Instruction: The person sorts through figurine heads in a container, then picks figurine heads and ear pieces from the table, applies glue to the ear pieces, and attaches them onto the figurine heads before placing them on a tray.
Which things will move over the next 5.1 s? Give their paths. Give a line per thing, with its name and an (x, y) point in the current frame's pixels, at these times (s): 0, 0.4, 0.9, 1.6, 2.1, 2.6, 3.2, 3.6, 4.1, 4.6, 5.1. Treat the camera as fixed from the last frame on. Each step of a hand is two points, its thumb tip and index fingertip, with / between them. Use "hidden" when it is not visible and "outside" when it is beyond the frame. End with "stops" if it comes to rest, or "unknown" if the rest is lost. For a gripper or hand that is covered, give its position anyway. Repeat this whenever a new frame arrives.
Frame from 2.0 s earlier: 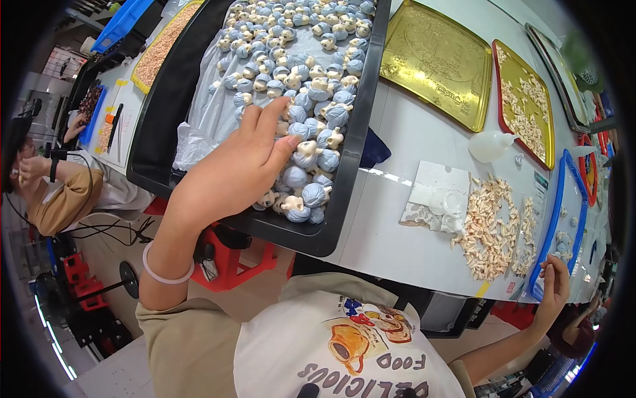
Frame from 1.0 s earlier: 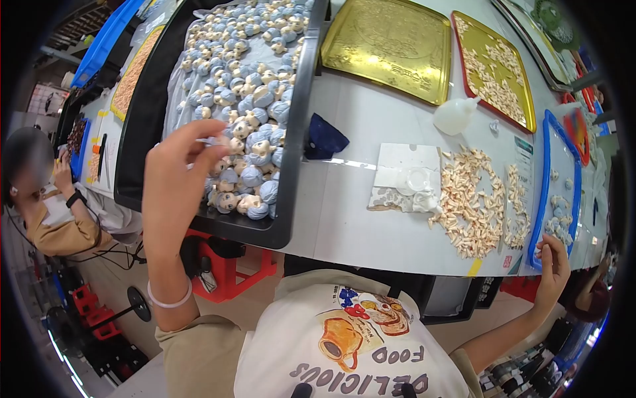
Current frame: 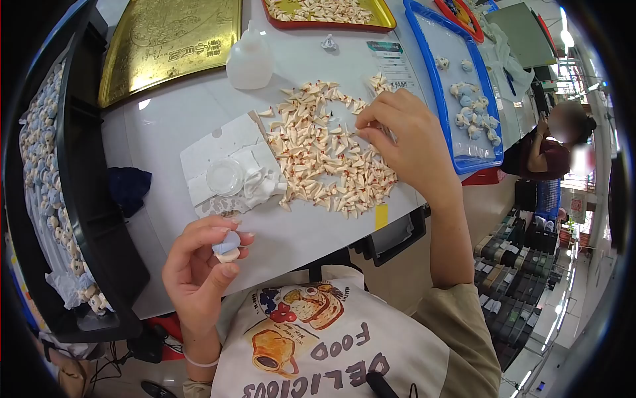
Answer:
blue-haired figurine head: (228, 247) (227, 244) (223, 247) (214, 257) (221, 255) (212, 254) (214, 250) (220, 255) (223, 251) (219, 241) (220, 246)
pointed cream ear piece: hidden (369, 116) (377, 180) (318, 178) (235, 163) (222, 170) (223, 232) (231, 250) (237, 254) (237, 238) hidden
left hand: (238, 265)/(223, 232) (236, 262)/(224, 230) (233, 267)/(215, 230) (225, 278)/(211, 233) (228, 277)/(217, 235) (217, 274)/(210, 233) (220, 272)/(204, 230) (234, 279)/(209, 234) (234, 273)/(215, 233) (227, 263)/(206, 218) (223, 270)/(208, 222)
right hand: (371, 131)/(371, 125) (383, 126)/(382, 116) (377, 183)/(378, 165) (321, 180)/(319, 163) (252, 164)/(240, 153) (256, 173)/(229, 168) (237, 230)/(230, 216) (245, 252)/(234, 242) (282, 236)/(270, 230) (412, 144)/(412, 135) (415, 137)/(419, 132)

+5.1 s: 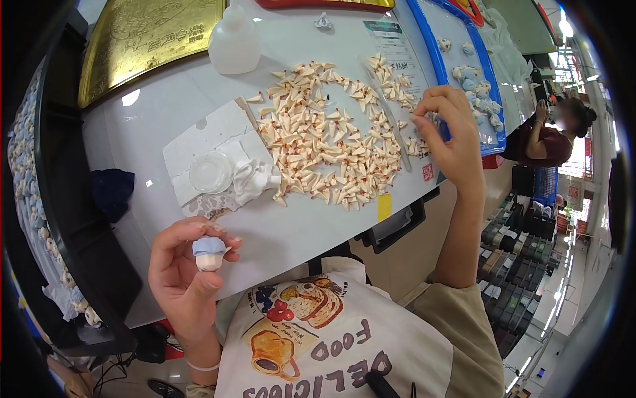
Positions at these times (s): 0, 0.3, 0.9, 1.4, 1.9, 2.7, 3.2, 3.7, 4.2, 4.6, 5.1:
blue-haired figurine head: (209, 253) (212, 256) (203, 261) (202, 272) (201, 273) (206, 270) (209, 271) (181, 266) (197, 275) (204, 274) (216, 277)
pointed cream ear piece: hidden hidden hidden hidden hidden hidden hidden (192, 258) (202, 266) (210, 272) hidden
pointed cream ear piece: hidden (402, 127) (430, 138) (367, 108) (307, 130) (209, 164) (207, 170) (212, 270) (228, 275) (232, 270) hidden
left hand: (213, 280)/(195, 225) (221, 288)/(203, 229) (225, 288)/(206, 238) (242, 296)/(214, 249) (244, 296)/(221, 256) (242, 299)/(226, 256) (245, 301)/(229, 257) (226, 291)/(202, 243) (239, 291)/(213, 255) (246, 289)/(218, 250) (232, 318)/(193, 217)
right hand: (419, 122)/(423, 116) (413, 129)/(414, 120) (434, 140)/(439, 122) (384, 123)/(380, 108) (307, 134)/(315, 111) (216, 161)/(216, 144) (217, 161)/(211, 151) (209, 262)/(220, 241) (233, 279)/(232, 262) (239, 275)/(232, 260) (249, 284)/(203, 247)

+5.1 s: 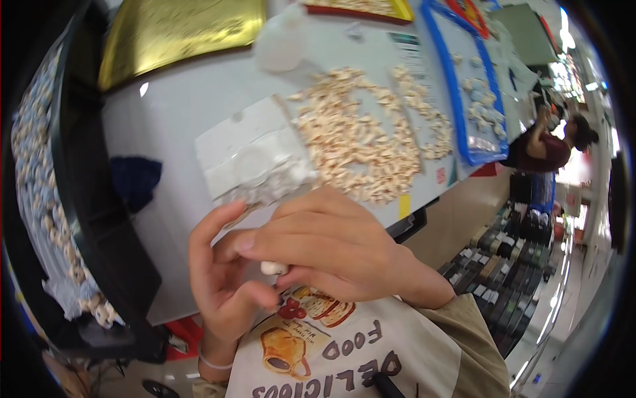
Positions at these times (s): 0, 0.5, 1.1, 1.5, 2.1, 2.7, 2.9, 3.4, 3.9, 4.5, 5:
blue-haired figurine head: (274, 266) (488, 122) (505, 134) hidden hidden hidden hidden hidden hidden hidden hidden
blue-haired figurine head: hidden hidden hidden hidden (65, 295) (284, 280) (261, 258) (245, 251) (260, 262) (256, 254) (252, 251)
pointed cream ear piece: hidden hidden hidden hidden (436, 148) (274, 149) (249, 160) (254, 249) (268, 266) (265, 261) (260, 255)
left hand: (283, 308)/(235, 208) (288, 297)/(281, 270) (80, 283)/(63, 253) (96, 292)/(64, 253) (88, 308)/(63, 289) (290, 297)/(287, 265) (273, 280)/(262, 238) (262, 275)/(242, 230) (286, 287)/(251, 241) (283, 279)/(248, 235) (274, 270)/(239, 222)
right hand: (291, 276)/(258, 235) (487, 131)/(481, 115) (439, 155)/(441, 145) (449, 141)/(449, 133) (443, 152)/(444, 143) (292, 141)/(287, 130) (265, 152)/(253, 140) (260, 231)/(258, 222) (275, 262)/(276, 257) (368, 161)/(358, 137) (373, 149)/(365, 138)

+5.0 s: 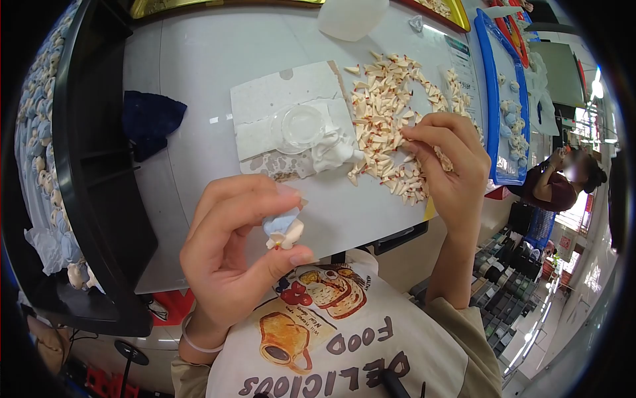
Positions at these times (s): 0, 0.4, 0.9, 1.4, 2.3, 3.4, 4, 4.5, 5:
blue-haired figurine head: (283, 228) (273, 227) (291, 238) (283, 233) (281, 234) (518, 147) hidden hidden hidden
pointed cream ear piece: (292, 235) (251, 237) (276, 251) (261, 238) hidden hidden hidden hidden hidden
pointed cream ear piece: (403, 137) (434, 132) (326, 119) (308, 123) (297, 227) hidden hidden hidden hidden
left hand: (302, 254)/(278, 191) (304, 253)/(275, 208) (317, 264)/(297, 225) (297, 258)/(284, 206) (298, 266)/(276, 205) (301, 247)/(289, 174) (48, 242)/(35, 186) (72, 238)/(54, 178) (103, 287)/(65, 231)
right hand: (420, 144)/(417, 131) (442, 142)/(446, 129) (359, 127)/(357, 111) (344, 136)/(329, 125) (310, 233)/(310, 218) (515, 148)/(520, 129) (501, 141)/(503, 135) (495, 140)/(499, 137) (505, 140)/(509, 134)

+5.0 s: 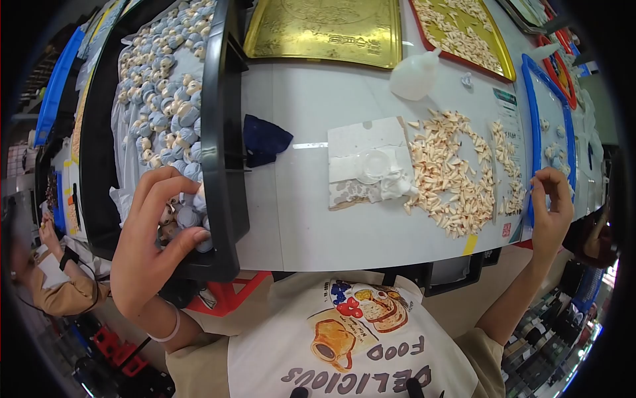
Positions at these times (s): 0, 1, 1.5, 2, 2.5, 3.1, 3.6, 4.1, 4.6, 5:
blue-haired figurine head: hidden (172, 215) (346, 304) (359, 234) (357, 226) (366, 241) (359, 229) (359, 229) (359, 228) (364, 234)
pointed cream ear piece: hidden (524, 183) (477, 178) (376, 164) (377, 227) (376, 245) (364, 238) (364, 238) (364, 238) (369, 245)
pointed cream ear piece: hidden hidden hidden hidden hidden hidden hidden (449, 181) (464, 185) (464, 183)
left hand: (205, 240)/(188, 193) (169, 231)/(153, 210) (344, 343)/(351, 320) (363, 258)/(366, 226) (360, 252)/(360, 208) (368, 259)/(371, 225) (378, 258)/(359, 210) unknown
right hand: (537, 184)/(540, 178) (529, 187)/(531, 180) (480, 179)/(490, 172) (377, 163)/(385, 152) (382, 227)/(392, 212) (367, 250)/(388, 236) (442, 196)/(436, 181) (452, 189)/(454, 181) (465, 187)/(465, 173) (464, 193)/(469, 177)

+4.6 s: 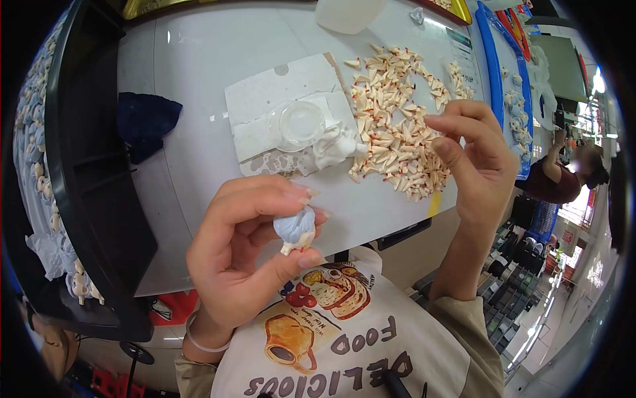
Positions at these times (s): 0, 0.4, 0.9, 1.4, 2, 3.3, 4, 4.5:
blue-haired figurine head: (295, 227) (304, 230) (292, 243) (302, 244) (296, 236) (295, 236) (518, 141) hidden
pointed cream ear piece: (433, 138) (438, 137) (397, 137) (322, 109) (323, 119) hidden hidden hidden
left hand: (329, 261)/(287, 198) (311, 258)/(301, 200) (304, 255)/(294, 208) (327, 277)/(314, 225) (331, 285)/(301, 218) (319, 285)/(278, 181) (317, 300)/(311, 262) (52, 233)/(48, 200)
right hand: (434, 141)/(435, 123) (438, 150)/(447, 130) (412, 148)/(407, 117) (334, 120)/(341, 102) (344, 130)/(344, 118) (317, 265)/(305, 240) (515, 145)/(517, 132) (486, 130)/(489, 123)

